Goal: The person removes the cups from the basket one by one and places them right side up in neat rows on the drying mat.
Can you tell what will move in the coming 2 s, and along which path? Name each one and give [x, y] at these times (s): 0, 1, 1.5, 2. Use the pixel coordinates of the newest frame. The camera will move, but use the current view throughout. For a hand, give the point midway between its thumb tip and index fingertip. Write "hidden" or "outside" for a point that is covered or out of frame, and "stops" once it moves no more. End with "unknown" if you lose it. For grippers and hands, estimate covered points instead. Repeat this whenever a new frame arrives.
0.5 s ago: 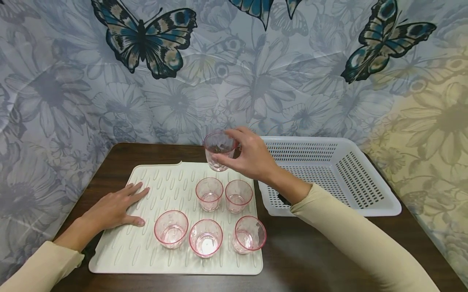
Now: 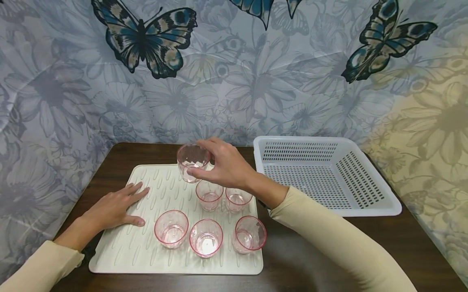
clear pink plastic cup: [192, 162] [177, 189] [179, 189] [183, 189]
right hand: [197, 159] [182, 185] [183, 187] unknown

